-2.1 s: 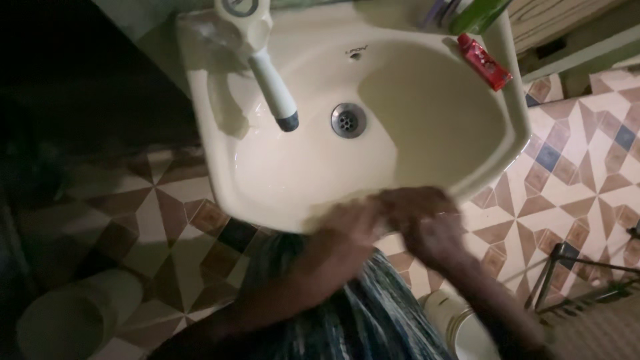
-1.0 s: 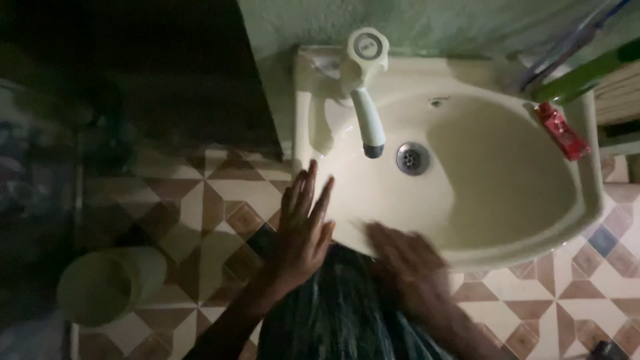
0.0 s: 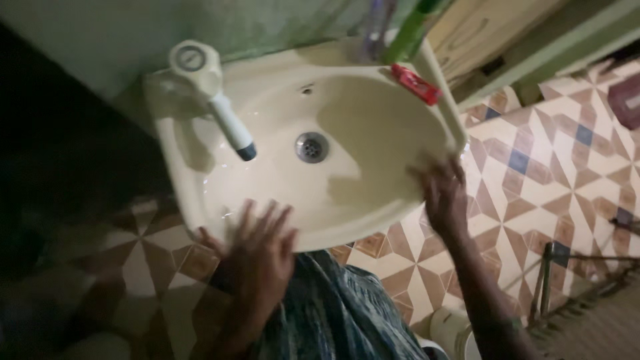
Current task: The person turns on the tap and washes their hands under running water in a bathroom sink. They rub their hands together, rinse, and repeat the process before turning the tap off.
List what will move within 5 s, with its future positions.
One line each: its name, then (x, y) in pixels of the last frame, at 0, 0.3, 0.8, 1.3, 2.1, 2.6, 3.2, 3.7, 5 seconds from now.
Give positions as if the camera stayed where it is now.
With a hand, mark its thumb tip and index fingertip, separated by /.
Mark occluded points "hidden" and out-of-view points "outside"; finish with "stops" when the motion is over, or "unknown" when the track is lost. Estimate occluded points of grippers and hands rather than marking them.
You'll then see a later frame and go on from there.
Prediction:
left hand: (295, 227)/(294, 195) (379, 233)/(388, 194) (375, 229)/(398, 191) (396, 219)/(420, 177) (398, 215)/(421, 176) (401, 216)/(417, 179) (316, 249)/(326, 211) (365, 235)/(380, 201) (207, 200)/(177, 166)
right hand: (425, 176)/(414, 167) (446, 152)/(466, 131) (448, 132)/(449, 113) (460, 135)/(453, 125) (453, 106)/(435, 96) (430, 175)/(449, 158) (368, 212)/(360, 205) (410, 188)/(402, 186) (241, 260)/(232, 221)

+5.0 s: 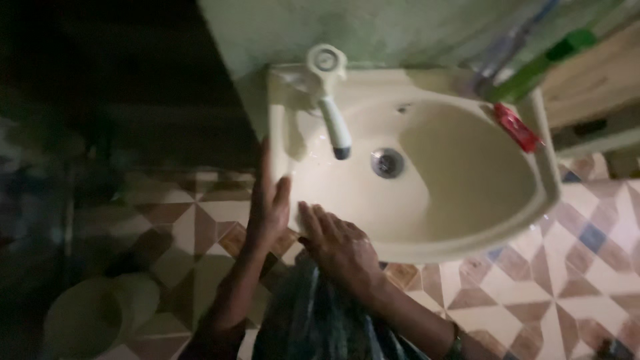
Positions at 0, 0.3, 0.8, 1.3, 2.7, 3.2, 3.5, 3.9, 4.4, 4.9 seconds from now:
left hand: (285, 177)/(268, 141) (283, 191)/(271, 161) (311, 200)/(312, 174) (390, 251)/(385, 227) (421, 197)/(430, 167) (419, 203)/(415, 164) (436, 200)/(461, 165) (438, 193)/(452, 167) (352, 207)/(344, 168) (455, 242)/(472, 229)
right hand: (303, 240)/(305, 202) (354, 249)/(350, 222) (332, 243)/(336, 214) (473, 221)/(456, 226) (482, 227)/(465, 227) (464, 214)/(463, 218) (454, 208)/(457, 206) (454, 206)/(456, 206) (454, 207)/(457, 211) (482, 211)/(480, 214)

